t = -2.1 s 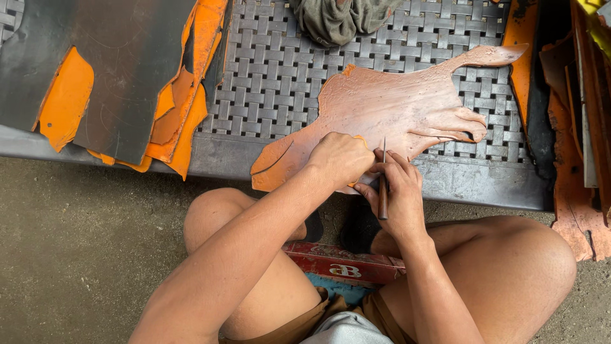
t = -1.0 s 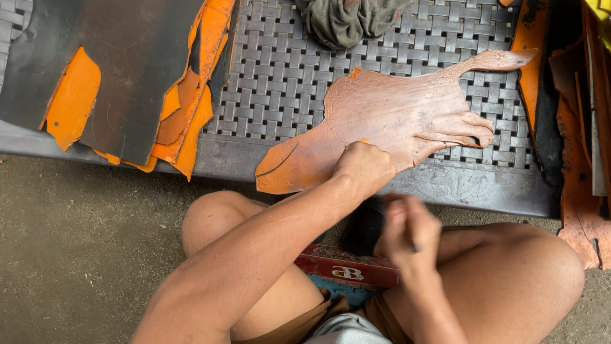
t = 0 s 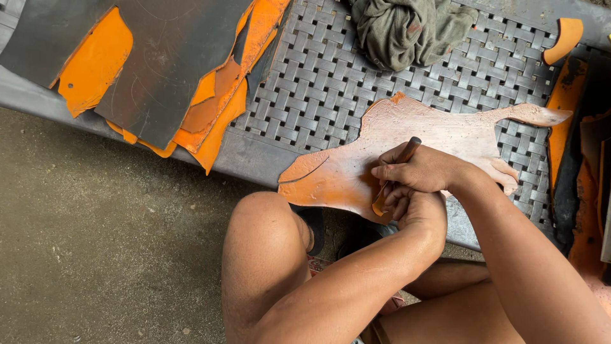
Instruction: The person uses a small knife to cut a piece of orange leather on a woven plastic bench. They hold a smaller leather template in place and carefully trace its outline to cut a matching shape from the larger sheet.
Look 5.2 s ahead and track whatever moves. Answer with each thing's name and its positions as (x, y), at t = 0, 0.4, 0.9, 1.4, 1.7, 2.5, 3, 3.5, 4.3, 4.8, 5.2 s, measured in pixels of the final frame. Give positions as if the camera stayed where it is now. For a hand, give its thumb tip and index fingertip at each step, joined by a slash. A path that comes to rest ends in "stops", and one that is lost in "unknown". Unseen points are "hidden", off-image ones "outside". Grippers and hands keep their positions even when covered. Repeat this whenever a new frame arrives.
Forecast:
wooden-handled awl knife: (399, 162) (393, 161) (434, 132) (442, 142) (429, 142) (455, 134) (539, 245) (512, 182) (476, 204) (455, 205) (454, 204)
small orange leather template: (381, 199) (383, 200) (389, 190) (388, 189) (387, 188) (385, 188) (348, 184) (349, 179) (408, 196) (427, 188) (424, 187)
large irregular orange leather piece: (406, 156) (406, 156) (406, 156) (406, 156) (406, 156) (406, 156) (406, 156) (415, 156) (424, 162) stops
left hand: (395, 193)/(393, 202) (395, 204)/(394, 206) (394, 210)/(396, 184) (396, 217)/(397, 193) (397, 215)/(397, 194) (394, 213)/(394, 201) (359, 226)/(343, 212) (341, 198)/(328, 181) (396, 210)/(408, 180) (414, 195)/(423, 176) (414, 206)/(421, 174)
right hand: (375, 172)/(382, 185) (370, 174)/(370, 173) (405, 122)/(403, 138) (422, 126)/(410, 146) (409, 131)/(403, 151) (431, 131)/(444, 149) (514, 225)/(510, 215) (484, 180)/(504, 173) (452, 203)/(465, 190) (437, 203)/(447, 194) (437, 203)/(447, 192)

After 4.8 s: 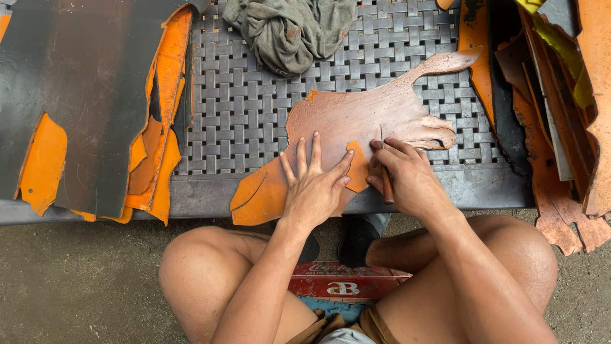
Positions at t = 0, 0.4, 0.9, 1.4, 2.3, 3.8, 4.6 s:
wooden-handled awl knife: (386, 174) (385, 173) (376, 178) (376, 181) (375, 181) (369, 187) (368, 188)
small orange leather template: (357, 167) (355, 167) (351, 167) (350, 168) (348, 167) stops
left hand: (349, 178)/(353, 156) (354, 188)/(350, 156) (360, 191)/(337, 153) (349, 194)/(336, 154) (344, 184)/(334, 155) (347, 192)/(334, 155) (346, 192)/(332, 156)
right hand: (368, 179)/(375, 166) (369, 178)/(375, 164) (361, 183)/(363, 168) (361, 184)/(362, 172) (356, 185)/(357, 164) (361, 185)/(357, 175) (362, 183)/(356, 174)

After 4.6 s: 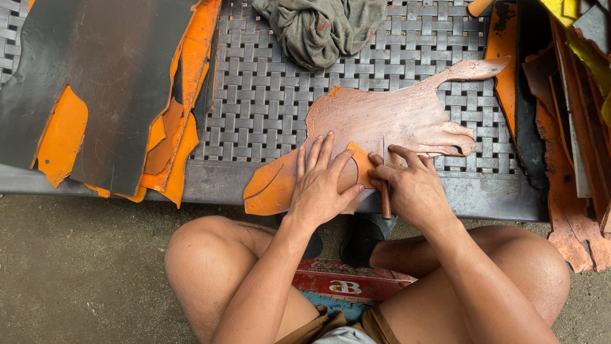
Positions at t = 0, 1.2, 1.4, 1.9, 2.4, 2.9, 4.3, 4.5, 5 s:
wooden-handled awl knife: (385, 186) (385, 188) (385, 187) (434, 142) (405, 126) (412, 158) (399, 212) (413, 209) (437, 186)
small orange leather template: (362, 166) (363, 166) (364, 166) (359, 156) (364, 155) (362, 156) (358, 148) stops
left hand: (362, 190)/(350, 152) (363, 186)/(352, 150) (361, 184)/(356, 153) (364, 180)/(359, 168) (362, 181)/(362, 164) (361, 175)/(360, 153) (366, 174)/(365, 172) (369, 170)/(368, 172) (358, 177)/(358, 178)
right hand: (379, 182)/(373, 172) (378, 181)/(372, 170) (381, 181)/(373, 170) (404, 129)/(394, 148) (383, 117)/(372, 133) (391, 147)/(387, 160) (377, 191)/(370, 200) (403, 180)/(407, 192) (412, 163)/(414, 152)

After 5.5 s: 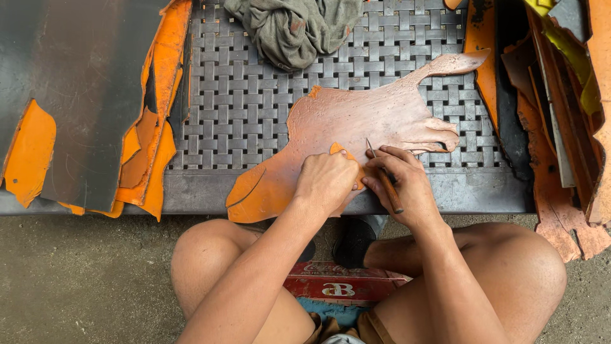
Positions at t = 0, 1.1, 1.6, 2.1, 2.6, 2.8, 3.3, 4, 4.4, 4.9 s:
wooden-handled awl knife: (386, 183) (386, 222) (512, 206) (359, 130) (337, 148) (337, 149) (332, 152) (335, 112) (325, 116) (457, 125)
small orange leather template: (351, 166) (341, 152) (340, 152) (343, 172) (347, 184) (348, 184) (348, 183) (346, 173) (345, 174) (342, 169)
left hand: (356, 188)/(343, 181) (357, 176)/(354, 178) (362, 169)/(366, 169) (356, 187)/(352, 160) (363, 178)/(360, 184) (363, 177)/(361, 182) (363, 179)/(362, 177) (356, 178)/(354, 158) (354, 180)/(351, 159) (368, 200)/(360, 189)
right hand: (366, 181)/(370, 162) (365, 205)/(357, 202) (477, 161)/(462, 160) (326, 135)/(337, 132) (315, 160)/(324, 168) (315, 166)/(321, 170) (314, 169)/(327, 178) (308, 125)/(326, 140) (305, 130)/(320, 140) (419, 108)/(416, 116)

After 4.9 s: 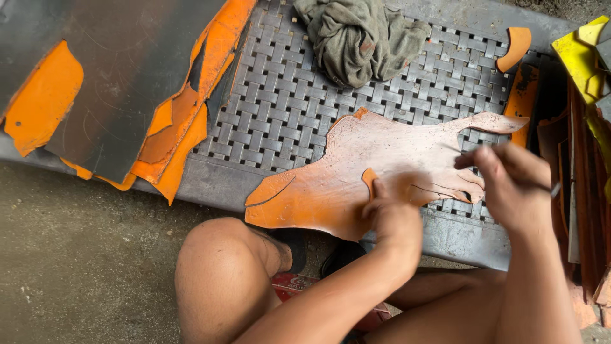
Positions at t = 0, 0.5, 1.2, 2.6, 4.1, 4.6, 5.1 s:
wooden-handled awl knife: (511, 175) (472, 200) (468, 247) (401, 229) stops
small orange leather template: (370, 187) (327, 213) (358, 213) (382, 207) stops
large irregular orange leather piece: (374, 168) (378, 168) (382, 182) (369, 179) stops
left hand: (391, 223)/(383, 211) (330, 226)/(314, 193) (343, 203)/(361, 197) (377, 225)/(376, 201) (363, 217)/(374, 203) (369, 219)/(375, 202) (371, 222)/(376, 198)
right hand: (478, 150)/(469, 157) (446, 196)/(466, 184) (446, 233)/(467, 229) (375, 240)/(386, 211) stops

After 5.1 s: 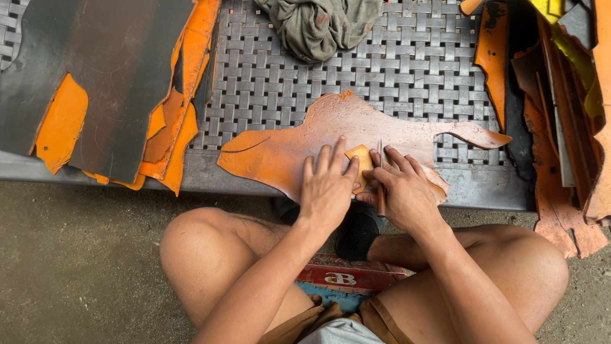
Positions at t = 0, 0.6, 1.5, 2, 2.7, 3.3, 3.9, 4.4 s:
wooden-handled awl knife: (381, 186) (448, 132) (412, 129) (398, 206) (361, 235) (401, 233) (359, 132) (341, 140)
small orange leather template: (361, 166) (364, 164) (365, 167) (365, 165) (366, 156) (367, 149) (360, 179) (354, 182)
left hand: (354, 185)/(357, 161) (351, 175)/(354, 163) (346, 179)/(358, 160) (353, 179)/(358, 163) (373, 173)/(370, 175) (382, 180)/(372, 178) (382, 184)/(376, 185) (383, 188)/(376, 189)
right hand: (357, 198)/(370, 175) (443, 108)/(416, 119) (387, 120)/(378, 136) (383, 177)/(385, 197) (353, 218)/(356, 199) (391, 214)/(388, 197) (331, 148)/(343, 163) (322, 156)/(334, 170)

